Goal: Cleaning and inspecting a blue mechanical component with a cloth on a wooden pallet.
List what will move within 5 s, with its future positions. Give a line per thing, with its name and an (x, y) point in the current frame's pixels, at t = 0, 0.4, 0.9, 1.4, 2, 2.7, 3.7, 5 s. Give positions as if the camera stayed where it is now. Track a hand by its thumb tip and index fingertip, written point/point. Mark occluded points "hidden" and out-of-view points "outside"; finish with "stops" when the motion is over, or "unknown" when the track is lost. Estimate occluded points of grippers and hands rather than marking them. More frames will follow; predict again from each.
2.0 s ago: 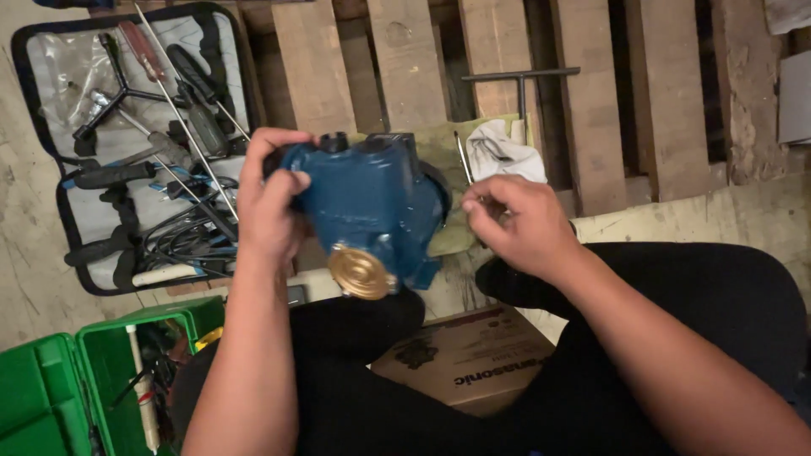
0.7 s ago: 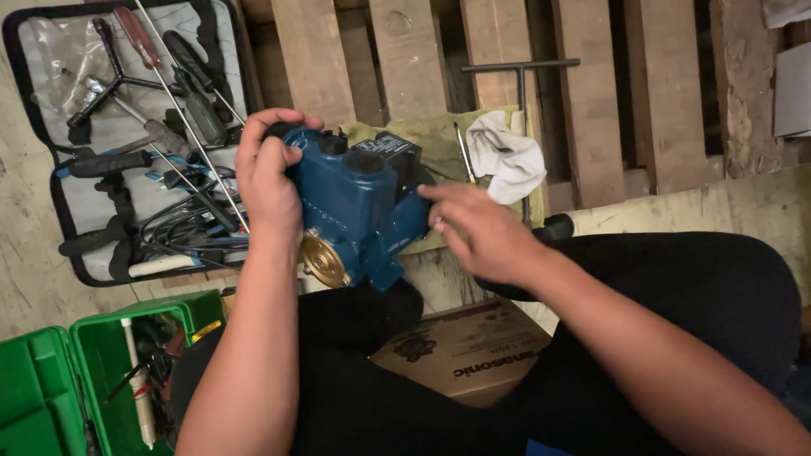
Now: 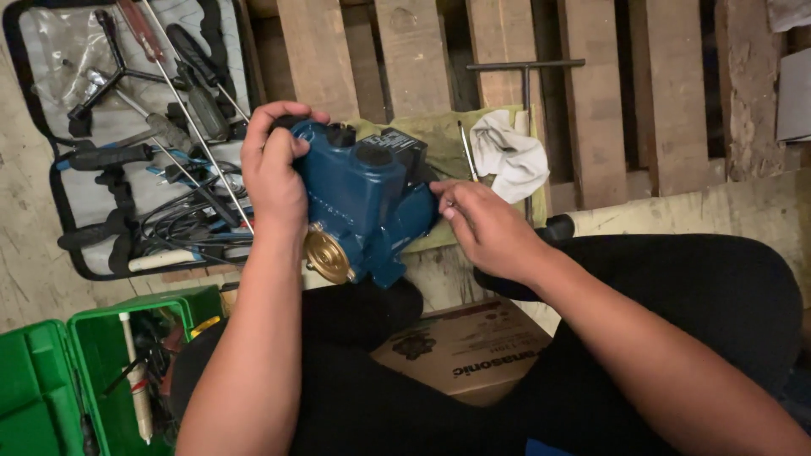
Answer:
blue water pump with brass cover: (359, 200) (360, 200) (371, 191) (417, 157) (433, 159) (454, 140) (437, 122) (439, 136)
left hand: (305, 145)/(308, 108) (306, 143)/(310, 107) (321, 122)/(317, 96) (366, 89)/(332, 86) (391, 89)/(344, 96) (408, 65)/(366, 77) (491, 192)/(482, 144) (251, 149)/(235, 146)
right hand: (447, 211)/(444, 211) (450, 207)/(445, 205) (458, 206)/(458, 201) (501, 168)/(490, 182) (439, 174)/(477, 176) (460, 159)/(502, 155) (491, 161)/(484, 144) (467, 160)/(477, 145)

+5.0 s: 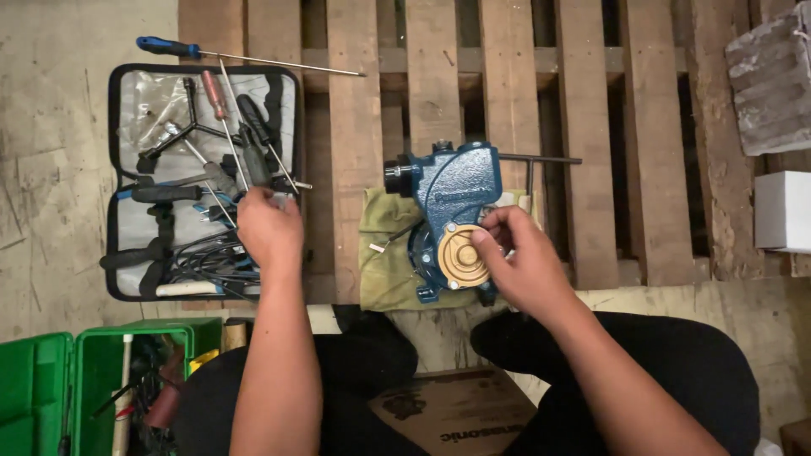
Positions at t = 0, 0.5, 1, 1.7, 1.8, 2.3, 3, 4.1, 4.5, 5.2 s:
white wiping cloth: (512, 204) (512, 204) (512, 204) (512, 204) (512, 204) (520, 249) (524, 289) (454, 300) (457, 297) (477, 278)
left hand: (286, 201)/(273, 197) (428, 196)/(393, 147) (452, 206)/(393, 151) (454, 204)/(394, 151) (453, 202)/(394, 150) (440, 208)/(379, 153) (479, 302)/(476, 219) (475, 288)/(474, 222) stops
right hand: (476, 238)/(485, 226) (488, 235)/(483, 232) (477, 256)/(485, 228) (473, 243)/(484, 230) (487, 233)/(487, 230) (539, 234)/(541, 230) (519, 248)/(527, 245) (467, 265)/(460, 258) (468, 259)/(461, 251) (474, 252)/(468, 249)

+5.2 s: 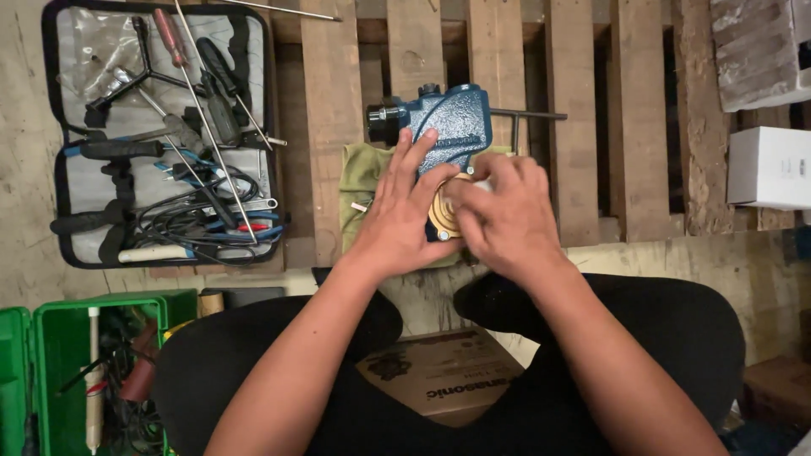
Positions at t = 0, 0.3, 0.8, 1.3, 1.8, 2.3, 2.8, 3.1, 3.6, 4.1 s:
white wiping cloth: (479, 187) (471, 200) (465, 211) (438, 211) hidden hidden hidden (476, 211) (474, 182) (476, 179)
left hand: (463, 244)/(457, 170) (465, 245)/(457, 171) (464, 241)/(457, 169) (453, 236)/(450, 156) (452, 238)/(450, 159) (456, 234)/(450, 157) (459, 235)/(447, 157) (467, 246)/(446, 158) (468, 242)/(445, 167) (471, 245)/(442, 168)
right hand: (461, 201)/(455, 199) (475, 204)/(471, 201) (476, 217)/(464, 207) (450, 227)/(432, 215) (440, 233)/(436, 229) (444, 215)/(431, 207) (438, 215)/(427, 209) (483, 186)/(474, 174) (456, 173)/(458, 165) (455, 178)/(457, 165)

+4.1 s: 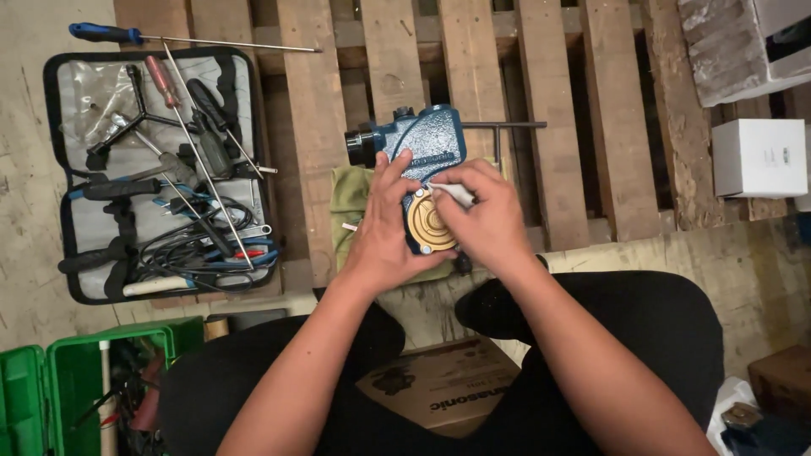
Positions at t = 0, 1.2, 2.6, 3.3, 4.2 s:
white wiping cloth: (454, 194) (462, 196) (429, 208) hidden (461, 198)
right hand: (436, 194)/(436, 182) (432, 195)/(438, 181) (419, 205)/(418, 196) (427, 208)/(418, 202) (445, 190)/(445, 174)

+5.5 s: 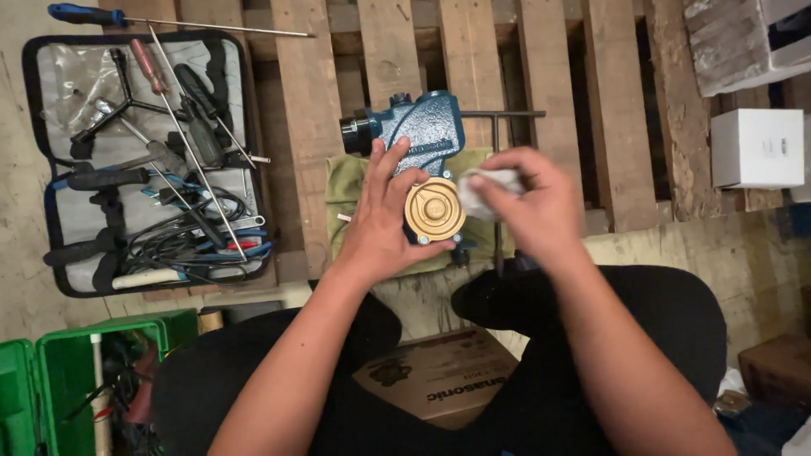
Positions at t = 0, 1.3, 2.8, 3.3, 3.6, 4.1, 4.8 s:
white wiping cloth: (488, 190) (453, 201) (425, 239) (415, 241) (425, 209) (432, 199) (436, 212)
left hand: (454, 249)/(427, 177) (451, 250)/(425, 178) (441, 246)/(427, 180) (435, 246)/(428, 180) (435, 243)/(424, 174) (450, 245)/(420, 170) (446, 240)/(418, 175)
right hand: (474, 185)/(483, 170) (454, 207)/(445, 194) (437, 242)/(423, 232) (426, 248)/(414, 236) (433, 211)/(429, 192) (445, 199)/(438, 184) (422, 210)/(422, 195)

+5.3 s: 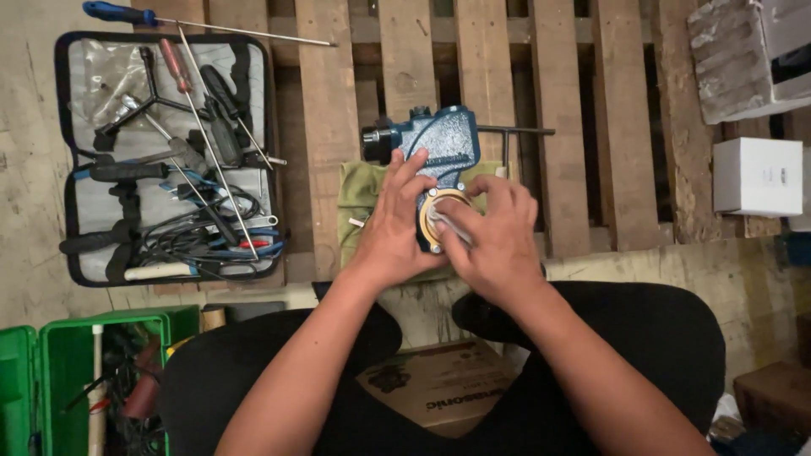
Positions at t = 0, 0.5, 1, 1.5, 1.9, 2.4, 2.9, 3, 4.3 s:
white wiping cloth: (450, 225) (454, 241) (482, 197) (444, 213) (432, 211) (461, 228) hidden hidden (464, 220)
left hand: (455, 251)/(439, 186) (459, 253)/(438, 185) (461, 258)/(436, 186) (434, 279)/(416, 193) (431, 253)/(398, 200) (439, 261)/(415, 199) (438, 258)/(429, 178) stops
right hand: (442, 227)/(442, 210) (454, 249)/(459, 242) (480, 188)/(482, 179) (453, 227)/(451, 216) (443, 223)/(439, 215) (453, 212)/(458, 203) (444, 225)/(445, 217) (445, 227)/(448, 221) (449, 216)/(448, 208)

